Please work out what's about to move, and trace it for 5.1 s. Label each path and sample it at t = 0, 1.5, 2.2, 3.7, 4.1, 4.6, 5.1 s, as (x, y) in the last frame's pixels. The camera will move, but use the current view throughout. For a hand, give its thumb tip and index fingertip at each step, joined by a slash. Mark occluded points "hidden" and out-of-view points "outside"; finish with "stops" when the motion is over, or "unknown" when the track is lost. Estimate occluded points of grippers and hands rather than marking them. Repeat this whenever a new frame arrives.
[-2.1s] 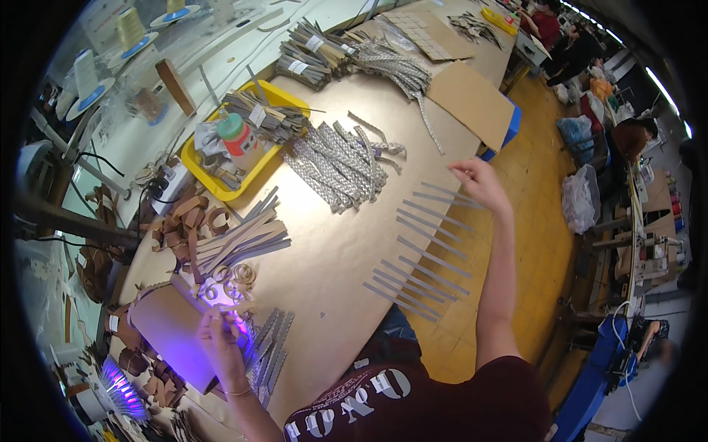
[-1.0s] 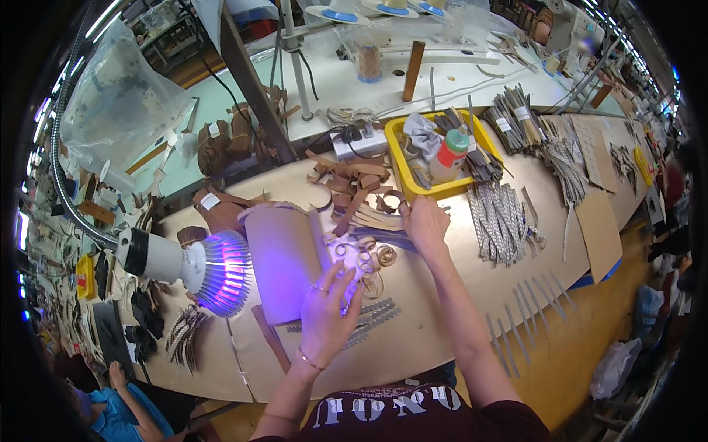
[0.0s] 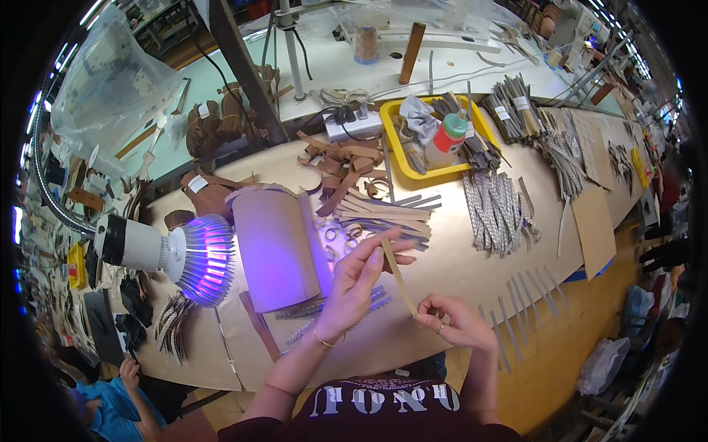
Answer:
gray adhesive strip: (400, 282) (415, 294) (432, 305) (430, 310) (315, 284) (430, 258) (474, 324)
curled tan backing strip: hidden hidden hidden hidden (400, 292) (400, 257) (400, 257)
left hand: (385, 255)/(396, 231) (413, 316)/(432, 310) (417, 320)/(437, 310) (415, 309)/(426, 302) (251, 277)/(270, 246) (383, 312)/(377, 285) (462, 348)/(456, 324)
right hand: (417, 319)/(420, 316) (448, 321)/(435, 321) (446, 322)/(441, 324) (435, 316)/(435, 314) (426, 296)/(430, 298) (424, 267)/(429, 248) (467, 326)/(463, 322)

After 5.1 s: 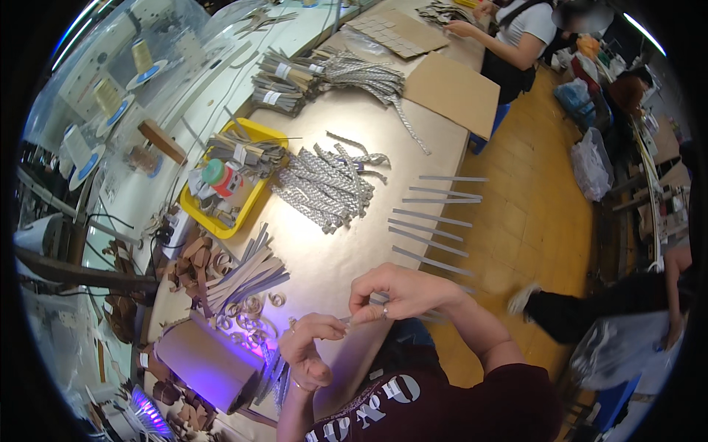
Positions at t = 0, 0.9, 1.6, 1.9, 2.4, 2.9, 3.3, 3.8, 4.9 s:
gray adhesive strip: (352, 318) (441, 170) (452, 171) stops
gray adhesive strip: hidden hidden (228, 286) (223, 314) (245, 325) (251, 322) (253, 335) (182, 407) (457, 157)
left hand: (333, 361)/(339, 330) (323, 336)/(318, 331) (303, 347)/(295, 342) (256, 332)/(241, 320) (281, 324)/(267, 322) (289, 325)/(276, 318) (264, 330)/(257, 320) outside (311, 343)/(292, 324)
right hand: (358, 317)/(360, 312) (431, 156)/(442, 143) (246, 271)/(248, 264) (260, 296)/(260, 290) (294, 322)/(294, 318) (291, 321)/(288, 316) (293, 319)/(292, 314) (276, 317)/(280, 312) (451, 155)/(463, 160)

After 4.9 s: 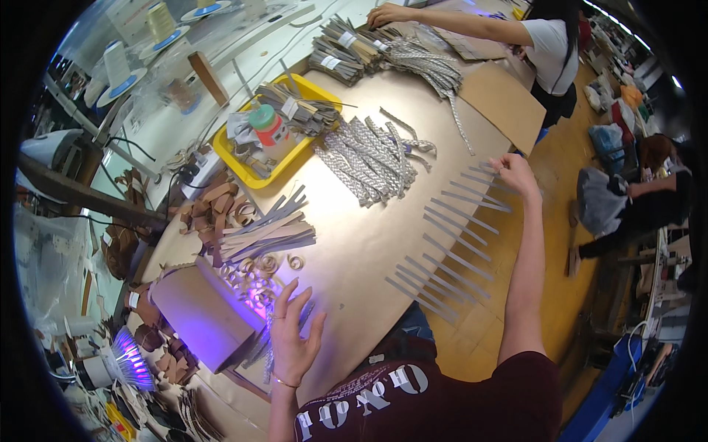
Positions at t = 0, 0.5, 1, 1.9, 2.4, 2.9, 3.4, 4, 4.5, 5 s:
gray adhesive strip: hidden hidden (255, 231) (284, 287) (292, 279) (299, 274) (314, 272) (218, 413) (278, 355) (445, 274)
curled tan backing strip: hidden hidden hidden hidden hidden hidden hidden (333, 159) (251, 294) hidden
left hand: (321, 314)/(308, 290) (353, 318)/(346, 295) (338, 326)/(329, 308) (283, 305)/(273, 299) (304, 301)/(294, 287) (309, 298)/(299, 281) (314, 289)/(307, 274) (172, 440)/(168, 427) (272, 352)/(268, 354) (350, 328)/(347, 312)
right hand: (491, 162)/(500, 170) (489, 154)/(505, 143) (255, 245)/(252, 234) (286, 289)/(289, 282) (310, 296)/(307, 286) (319, 291)/(318, 282) (326, 280)/(322, 273) (359, 165)/(362, 165) (257, 299)/(249, 281) (429, 281)/(429, 287)

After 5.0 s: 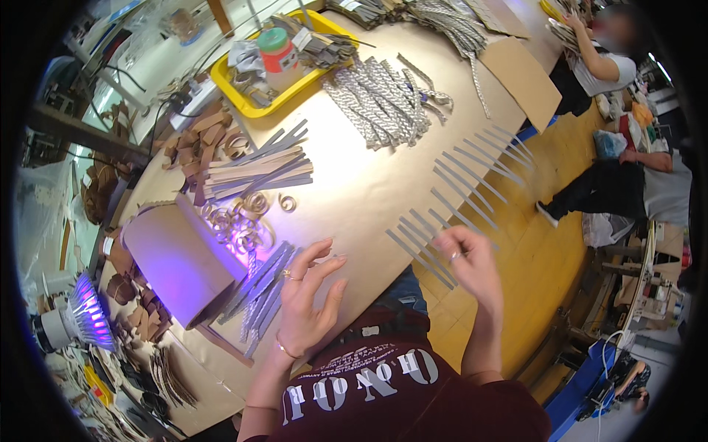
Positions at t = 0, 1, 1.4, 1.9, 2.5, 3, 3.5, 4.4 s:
gray adhesive strip: (451, 234) (420, 227) (435, 223) (440, 217) (438, 211) (448, 211) (368, 239) (354, 248)
bunch of curled tan backing papers: (240, 222) (240, 222) (240, 222) (240, 222) (240, 222) (240, 222) (240, 222) (216, 216)
bunch of silver braided strips: (376, 102) (376, 102) (384, 101) (382, 107) (386, 116) (393, 112) (386, 103) (386, 102)
left hand: (343, 284)/(343, 264) (360, 172)/(362, 143) (415, 150)/(397, 111) (381, 164)/(378, 113) (383, 104)/(413, 92) (370, 119)/(385, 95) (395, 131)/(401, 74) (307, 275)/(287, 265)
right hand: (434, 239)/(432, 247) (410, 238)/(410, 230) (431, 232)/(431, 228) (437, 218)/(435, 216) (435, 217)/(435, 213) (446, 215)/(446, 213) (373, 237)/(370, 232) (222, 250)/(213, 195)

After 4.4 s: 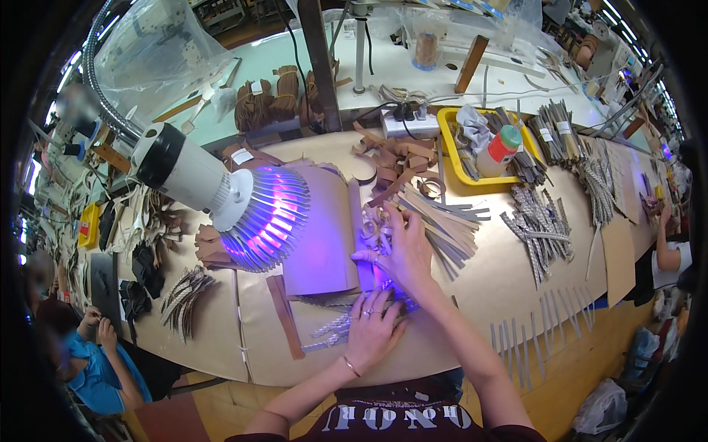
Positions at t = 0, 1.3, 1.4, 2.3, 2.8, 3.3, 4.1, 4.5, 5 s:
bunch of curled tan backing papers: (384, 225) (399, 206) (371, 227) (602, 348) hidden hidden hidden hidden hidden
left hand: (405, 320)/(397, 302) (402, 320)/(398, 302) (401, 319)/(398, 301) (417, 342)/(429, 327) (397, 356)/(421, 323) (408, 371)/(421, 338) (441, 371)/(454, 334) (456, 364)/(463, 327) (482, 435)/(503, 422)
right hand: (358, 253)/(386, 207) (389, 196)/(384, 198) (364, 227)/(366, 218) (606, 344)/(610, 330) (507, 310)/(504, 306) (517, 313)/(514, 311) (535, 313)/(531, 312) (556, 319)/(553, 317) (529, 342)/(539, 334)

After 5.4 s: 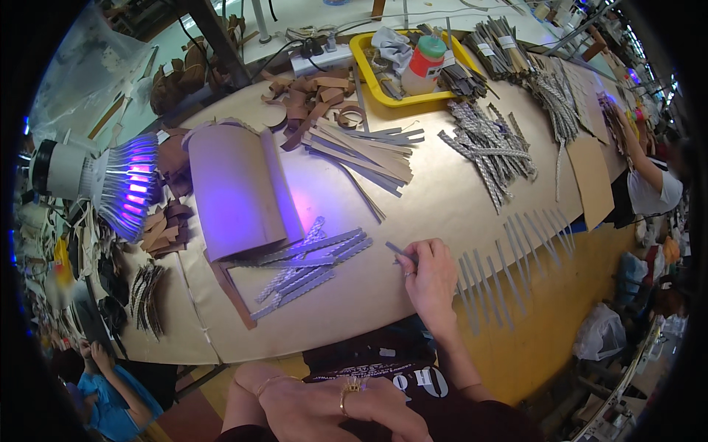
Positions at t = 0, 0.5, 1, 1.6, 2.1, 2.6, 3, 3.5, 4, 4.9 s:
gray adhesive strip: (414, 262) (430, 246) (505, 229) (523, 235) (545, 261) (540, 256) (532, 255) (458, 266) (450, 267) (386, 260)
bunch of silver braided strips: (489, 148) (489, 148) (489, 148) (489, 148) (492, 158) (477, 150) (466, 100) (413, 210) stops
single silver braided strip: hidden hidden hidden hidden hidden hidden hidden hidden (415, 239) (398, 257)
left hand: outside outside (374, 274)/(378, 252) (334, 277)/(334, 242) (471, 143)/(494, 118) (456, 122)/(459, 117) (431, 108)/(429, 96) (391, 245)/(391, 191) (381, 250)/(379, 240) (366, 294)/(359, 267)
right hand: (402, 258)/(412, 250) (429, 253)/(430, 244) (503, 232)/(504, 231) (520, 233)/(520, 233) (542, 265)/(542, 266) (541, 257)/(539, 258) (530, 257)/(529, 256) (457, 268)/(460, 265) (447, 268)/(451, 265) (380, 265)/(386, 263)

